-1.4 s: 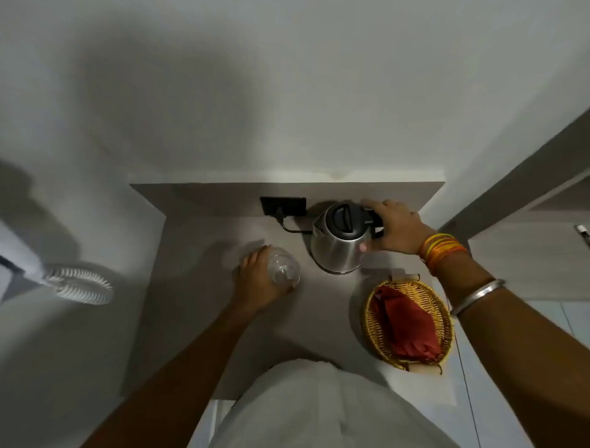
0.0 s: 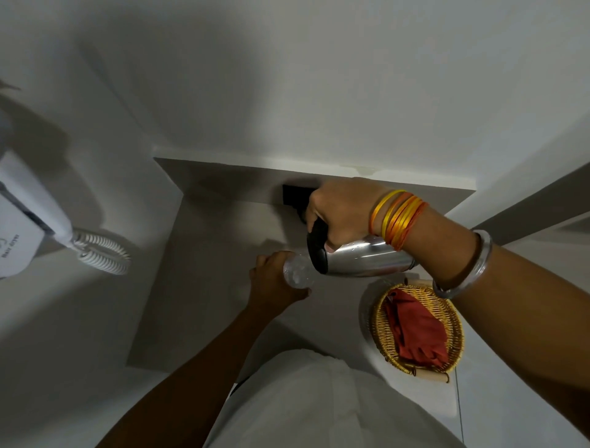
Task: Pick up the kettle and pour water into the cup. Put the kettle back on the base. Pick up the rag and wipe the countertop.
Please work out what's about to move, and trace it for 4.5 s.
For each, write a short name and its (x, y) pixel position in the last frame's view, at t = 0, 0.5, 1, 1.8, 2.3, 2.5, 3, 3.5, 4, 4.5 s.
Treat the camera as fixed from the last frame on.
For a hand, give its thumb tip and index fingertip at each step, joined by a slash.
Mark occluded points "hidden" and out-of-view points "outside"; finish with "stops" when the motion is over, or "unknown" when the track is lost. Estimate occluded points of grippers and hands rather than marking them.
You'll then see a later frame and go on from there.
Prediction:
steel electric kettle: (360, 253) (369, 244) (381, 232) (359, 231) (362, 234) stops
clear cup: (298, 272) (299, 273) (299, 273) (294, 268) (295, 271) (296, 271) (299, 278) (278, 283) (251, 290) (237, 275)
red rag: (417, 330) (417, 330) (417, 330) (417, 330) (417, 330) (417, 330) (403, 315) (384, 316) (328, 281) (319, 273)
left hand: (312, 294)/(295, 257) (314, 297)/(295, 258) (313, 296)/(294, 259) (311, 291)/(290, 255) (312, 294)/(291, 258) (312, 294)/(293, 257) (315, 303)/(297, 265) (294, 306)/(277, 268) (268, 313)/(255, 273) (253, 298)/(241, 262)
right hand: (327, 244)/(314, 232) (325, 237)/(307, 219) (338, 227)/(324, 210) (395, 227)/(385, 204) (404, 235)/(396, 210) (403, 239)/(394, 214) (390, 312)/(414, 298) (391, 296)/(388, 286) (309, 293)/(327, 273) (295, 293)/(306, 265)

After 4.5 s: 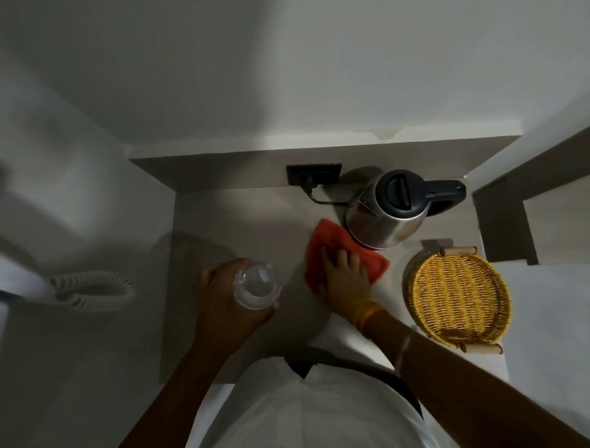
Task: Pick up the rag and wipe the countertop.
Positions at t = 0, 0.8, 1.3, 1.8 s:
red rag: (343, 257) (295, 232) (332, 256) (318, 325)
left hand: (280, 308)/(259, 269) (281, 311)/(256, 271) (276, 316)/(244, 273) (287, 303)/(257, 263)
right hand: (320, 283)/(327, 249) (277, 267)/(274, 233) (322, 283)/(313, 247) (315, 349)/(303, 338)

